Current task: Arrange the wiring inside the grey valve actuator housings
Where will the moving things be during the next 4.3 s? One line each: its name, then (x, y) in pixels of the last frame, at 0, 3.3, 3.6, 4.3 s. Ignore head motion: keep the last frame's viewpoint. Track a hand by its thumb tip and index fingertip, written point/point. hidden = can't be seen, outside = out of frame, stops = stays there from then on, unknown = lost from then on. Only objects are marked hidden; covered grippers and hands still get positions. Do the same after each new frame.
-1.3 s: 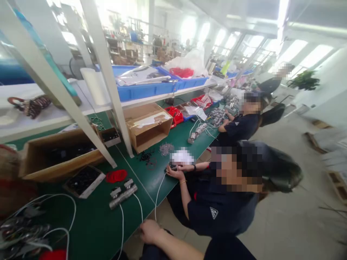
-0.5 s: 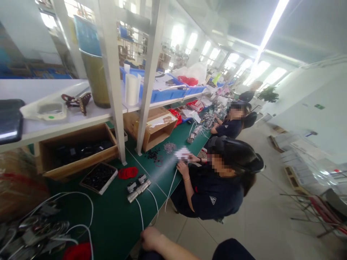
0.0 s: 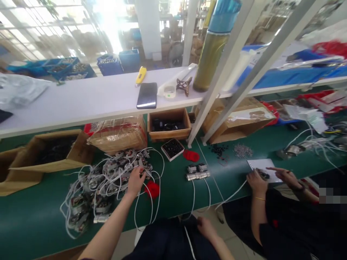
grey valve actuator with white cable: hidden hidden (191, 200) (186, 208)
grey valve actuator with white cable: hidden hidden (142, 181) (138, 164)

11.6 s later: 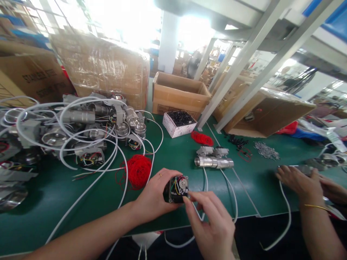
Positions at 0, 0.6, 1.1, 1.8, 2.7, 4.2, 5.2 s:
grey valve actuator with white cable: (177, 188) (175, 187) (174, 190) (176, 189) (176, 188) (171, 196) (168, 185)
left hand: (180, 198)/(181, 176) (178, 200)/(181, 177) (177, 201)/(180, 176) (179, 206)/(183, 178) (181, 204)/(183, 180) (176, 221)/(174, 181) (171, 202)/(172, 172)
right hand: (187, 196)/(185, 195) (192, 182)/(180, 189) (197, 175)/(182, 173) (191, 180)/(185, 179) (188, 189)/(188, 193) (146, 145)/(139, 144) (176, 118)/(175, 119)

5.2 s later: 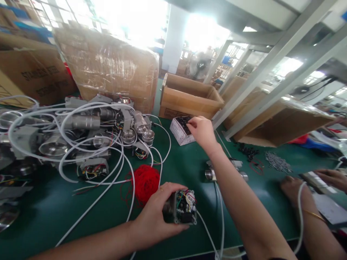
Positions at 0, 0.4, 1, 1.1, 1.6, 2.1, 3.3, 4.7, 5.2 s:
grey valve actuator with white cable: (182, 207) (182, 212) (179, 212) (178, 211) (179, 213) (177, 213) (180, 223) (178, 213) (179, 211)
thin red rubber gasket ring: hidden hidden hidden hidden hidden hidden hidden (149, 156) (198, 217)
small black plastic part: (188, 124) (197, 202) (182, 209) hidden hidden hidden hidden hidden hidden
left hand: (186, 228)/(186, 192) (188, 228)/(189, 195) (187, 227)/(186, 195) (186, 227)/(185, 195) (185, 227)/(186, 197) (184, 227)/(186, 197) (188, 242)/(186, 208) (183, 238)/(183, 198) (181, 239)/(184, 198)
right hand: (189, 126)/(187, 126) (201, 203)/(195, 200) (191, 222)/(181, 225) (192, 221)/(180, 223) (190, 218)/(183, 224) (188, 215)/(184, 225) (188, 212)/(183, 230) (160, 149)/(165, 152) (200, 196)/(207, 203)

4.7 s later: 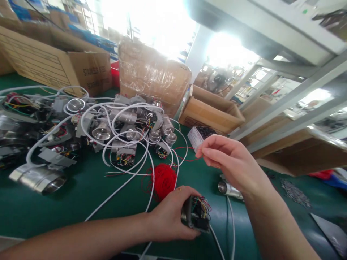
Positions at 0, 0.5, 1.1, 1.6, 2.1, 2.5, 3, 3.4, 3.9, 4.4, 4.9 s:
grey valve actuator with white cable: (196, 213) (197, 212) (200, 217) (200, 224) (201, 225) (201, 225) (201, 224) (198, 223) (201, 225) stops
thin red rubber gasket ring: (187, 154) (229, 215) (209, 213) (203, 211) (202, 213) (202, 213) (202, 213) (201, 214) (203, 218) stops
left hand: (200, 237)/(202, 201) (199, 238)/(203, 201) (204, 234)/(202, 205) (202, 207)/(200, 205) (202, 204)/(199, 218) (205, 206)/(200, 219) (203, 208)/(199, 218) (204, 205)/(200, 210) (205, 211)/(200, 210) (203, 211)/(201, 209) (201, 214)/(201, 209)
right hand: (199, 150)/(201, 154) (232, 197)/(237, 205) (211, 206)/(213, 214) (210, 209)/(208, 214) (201, 204)/(201, 209) (200, 204)/(201, 206) (201, 204)/(205, 208) (209, 211)/(209, 212) (210, 219)/(204, 214) (210, 223)/(202, 213) (211, 230)/(202, 212)

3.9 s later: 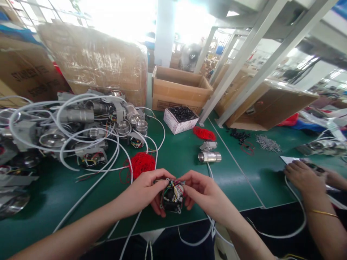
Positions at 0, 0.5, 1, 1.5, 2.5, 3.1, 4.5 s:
left hand: (173, 183)/(174, 183) (172, 184)/(176, 183) (171, 186)/(176, 182) (164, 207)/(175, 180) (166, 198)/(175, 179) (174, 183)/(173, 183) (172, 185)/(174, 183)
right hand: (179, 188)/(177, 186) (178, 192)/(176, 185) (178, 196)/(175, 185) (176, 207)/(175, 184) (177, 211)/(175, 182) (173, 178)/(172, 183) (167, 183)/(174, 180)

